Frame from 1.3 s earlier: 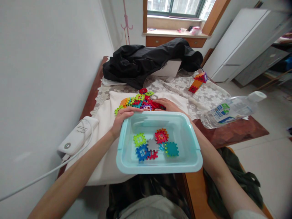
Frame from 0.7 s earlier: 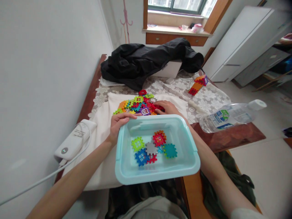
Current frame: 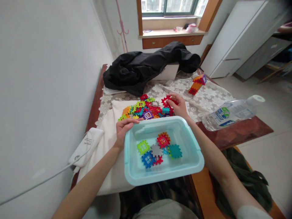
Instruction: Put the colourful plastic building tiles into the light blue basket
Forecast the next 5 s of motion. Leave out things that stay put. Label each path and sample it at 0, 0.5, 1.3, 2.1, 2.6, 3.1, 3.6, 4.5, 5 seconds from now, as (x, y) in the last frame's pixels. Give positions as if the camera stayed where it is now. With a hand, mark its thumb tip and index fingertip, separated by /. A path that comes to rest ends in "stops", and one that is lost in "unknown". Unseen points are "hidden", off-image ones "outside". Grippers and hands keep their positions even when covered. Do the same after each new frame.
red and pink building tiles: (168, 102) (167, 155) stops
orange, purple and blue building tiles: hidden hidden (161, 113) (163, 112) (164, 112) (165, 111) (176, 111) (155, 149) (155, 149)
red building tiles: hidden hidden hidden hidden hidden hidden (159, 116) (160, 111) (160, 109)
right hand: (168, 101)/(167, 96) (185, 95)/(163, 97) (156, 114)/(154, 110) (159, 111)/(157, 110) (159, 112)/(158, 109) (166, 103)/(167, 102) (182, 96)/(177, 101) (157, 119)/(154, 113) (159, 111)/(158, 109)

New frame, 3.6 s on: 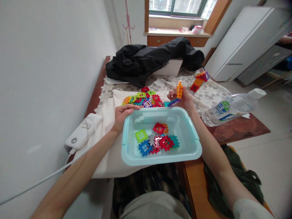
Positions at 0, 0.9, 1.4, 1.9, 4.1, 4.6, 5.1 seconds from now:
orange, purple and blue building tiles: (177, 96) (150, 129) stops
red building tiles: (158, 105) (159, 104) (160, 102) (162, 101) (164, 130) stops
right hand: (183, 86)/(177, 93) (156, 111)/(153, 105) (158, 104)/(158, 102) (159, 103)/(159, 100) (158, 114)/(157, 109) unknown

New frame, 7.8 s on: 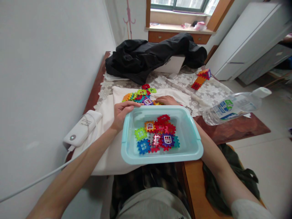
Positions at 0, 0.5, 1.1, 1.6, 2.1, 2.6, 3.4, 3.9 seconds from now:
yellow and orange building tiles: (159, 103) (161, 101) (163, 99) (165, 96) (175, 93) (162, 132) stops

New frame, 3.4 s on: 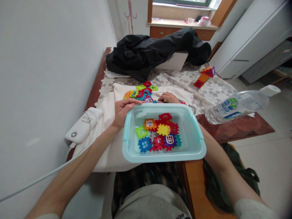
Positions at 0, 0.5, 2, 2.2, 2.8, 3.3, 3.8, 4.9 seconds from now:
blue, purple, red and orange tiles: hidden (162, 96) (172, 105) (173, 107) (171, 105) (176, 102) (180, 90) (147, 127)

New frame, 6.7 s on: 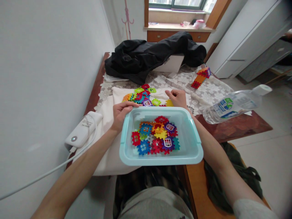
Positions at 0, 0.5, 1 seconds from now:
yellow and teal building tiles: (170, 103) (181, 99) (151, 129)
right hand: (165, 89)/(173, 100) (185, 78)/(184, 92) (156, 104)/(152, 113)

